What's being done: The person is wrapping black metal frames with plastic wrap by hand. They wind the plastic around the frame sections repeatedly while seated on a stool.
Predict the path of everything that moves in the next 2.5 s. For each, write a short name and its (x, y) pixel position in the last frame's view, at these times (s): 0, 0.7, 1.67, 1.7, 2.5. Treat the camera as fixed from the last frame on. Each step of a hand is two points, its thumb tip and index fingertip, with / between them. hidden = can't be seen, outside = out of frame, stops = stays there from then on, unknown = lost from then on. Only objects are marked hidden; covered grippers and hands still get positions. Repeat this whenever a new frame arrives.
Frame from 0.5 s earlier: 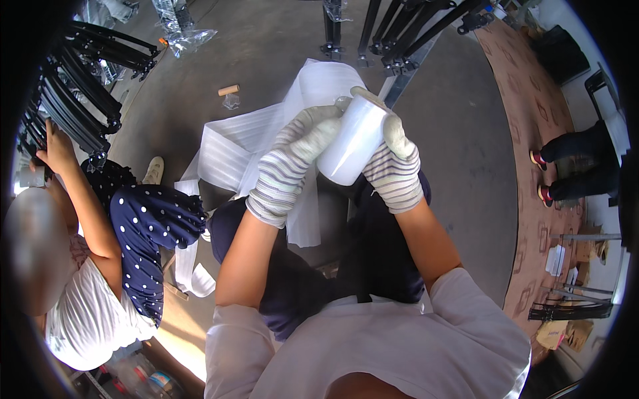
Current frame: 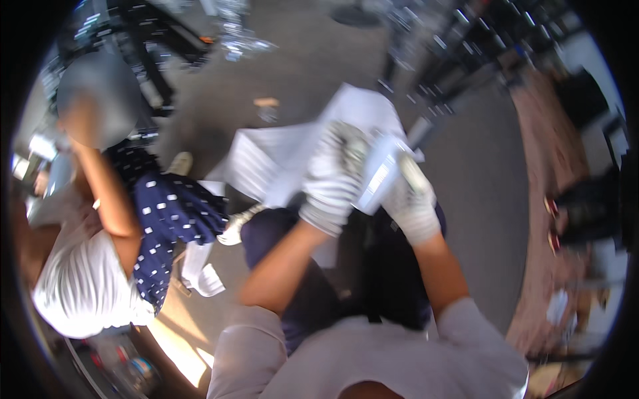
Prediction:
roll of plastic stretch wrap: (379, 175) (381, 171) (400, 175) (400, 175) (457, 203)
left hand: (357, 140)/(360, 141) (360, 144)/(362, 142) (338, 136)/(343, 126) (339, 135)/(343, 127) (395, 127)/(393, 120)
right hand: (413, 159)/(380, 140) (395, 164)/(381, 150) (446, 161)/(381, 140) (445, 163)/(384, 142) (497, 206)/(462, 170)

